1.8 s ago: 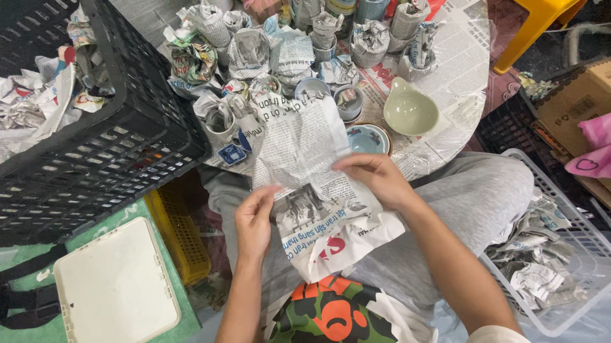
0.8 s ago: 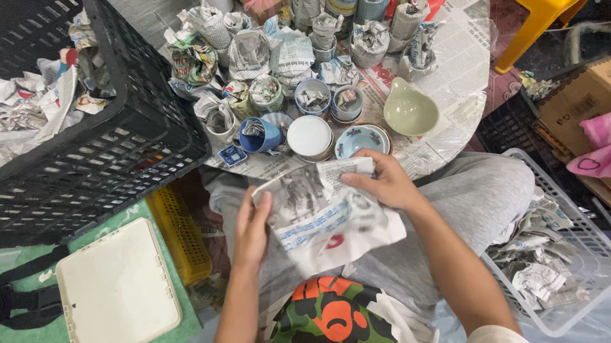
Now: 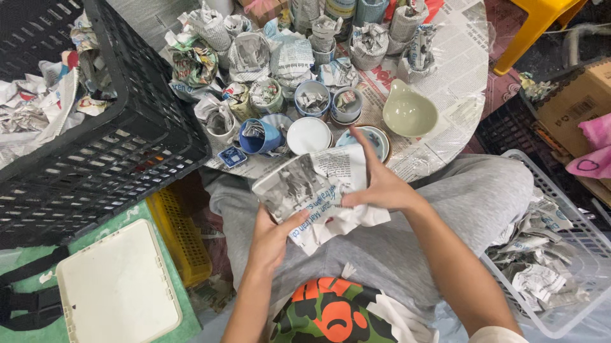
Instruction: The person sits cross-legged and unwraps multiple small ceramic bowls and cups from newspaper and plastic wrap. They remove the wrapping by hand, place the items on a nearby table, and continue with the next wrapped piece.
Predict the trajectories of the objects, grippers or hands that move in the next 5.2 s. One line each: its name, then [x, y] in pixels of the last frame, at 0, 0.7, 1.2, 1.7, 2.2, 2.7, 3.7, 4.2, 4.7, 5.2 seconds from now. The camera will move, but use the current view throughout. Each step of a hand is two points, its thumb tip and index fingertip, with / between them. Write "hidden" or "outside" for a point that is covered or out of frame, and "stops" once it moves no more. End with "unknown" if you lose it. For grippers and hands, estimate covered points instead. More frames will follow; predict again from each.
newspaper sheet with blue headline and red logo: [320, 195] [308, 193] [318, 175] [336, 220] [324, 203] [337, 173] [322, 181] [330, 172] [330, 182] [333, 213]
left hand: [306, 214]/[292, 189] [282, 203]/[256, 168] [295, 204]/[237, 165] [300, 180]/[310, 184] [282, 173]/[288, 180] [291, 187]/[278, 168] [295, 204]/[295, 191] [311, 200]/[290, 173] [318, 207]/[308, 179] [317, 203]/[313, 182]
right hand: [343, 202]/[352, 129] [349, 188]/[341, 151] [358, 153]/[349, 144] [338, 181]/[333, 167] [342, 206]/[334, 170] [355, 179]/[353, 159] [352, 192]/[346, 173] [351, 169]/[350, 156] [348, 172]/[358, 130] [329, 209]/[321, 189]

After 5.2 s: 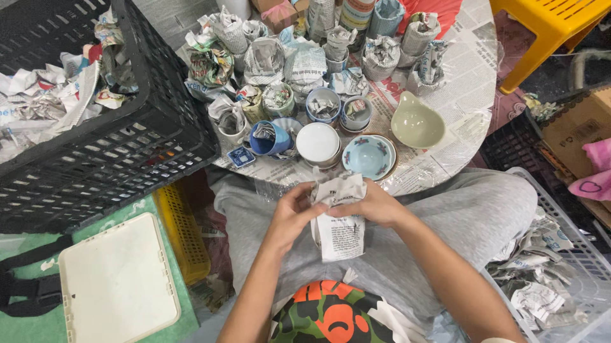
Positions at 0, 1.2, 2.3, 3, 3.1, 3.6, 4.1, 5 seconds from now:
newspaper sheet with blue headline and red logo: [339, 217] [331, 215] [337, 201] [538, 240] [530, 255] [505, 259] hidden hidden
left hand: [324, 207]/[320, 186] [303, 203]/[313, 192] [325, 223]/[326, 192] [355, 228]/[365, 221] [359, 231]/[368, 224] [359, 232]/[367, 226] [364, 228]/[371, 221] [326, 203]/[332, 194]
right hand: [336, 213]/[328, 194] [351, 201]/[336, 199] [349, 198]/[341, 184] [541, 256]/[552, 245] [535, 271]/[542, 258] [490, 259]/[494, 269] [516, 237]/[521, 237] [403, 76]/[411, 63]

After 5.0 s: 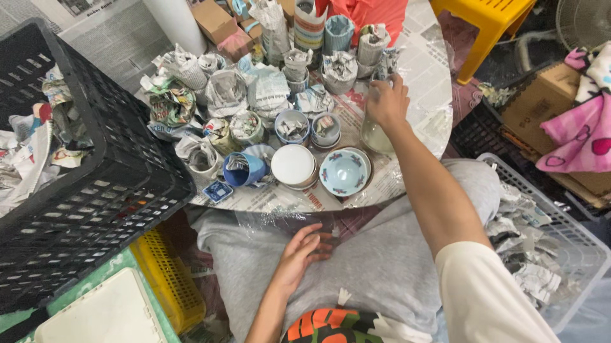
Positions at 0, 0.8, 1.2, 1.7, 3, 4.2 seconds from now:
crumpled newspaper wrapper with blue headline: [387, 67] [376, 55] [318, 192] [319, 230] [314, 223] [300, 223]
left hand: [316, 238]/[321, 225] [313, 241]/[318, 228] [297, 236]/[310, 218] [303, 237]/[304, 230] [293, 239]/[285, 219] [266, 258]/[282, 226]
right hand: [368, 96]/[374, 83] [358, 100]/[363, 74] [323, 205]/[320, 199] [320, 245]/[304, 217] [319, 224]/[306, 210] [321, 202]/[307, 196]

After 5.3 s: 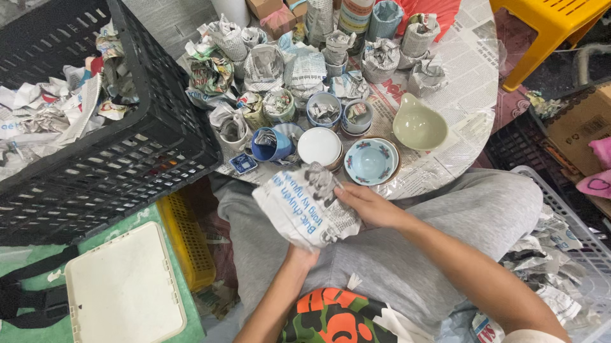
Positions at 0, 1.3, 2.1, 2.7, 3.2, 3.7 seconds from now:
crumpled newspaper wrapper with blue headline: [307, 207] [462, 169] [462, 147] [380, 164] [354, 178] [353, 165]
left hand: [306, 213]/[317, 202] [399, 118]/[401, 93] [393, 127]/[392, 104] [361, 85]/[394, 110] [344, 166]/[346, 138] [321, 163]/[308, 145]
right hand: [336, 192]/[324, 197] [484, 122]/[465, 123] [489, 116]/[475, 108] [400, 155]/[403, 124] [381, 172]/[381, 140] [377, 169]/[386, 119]

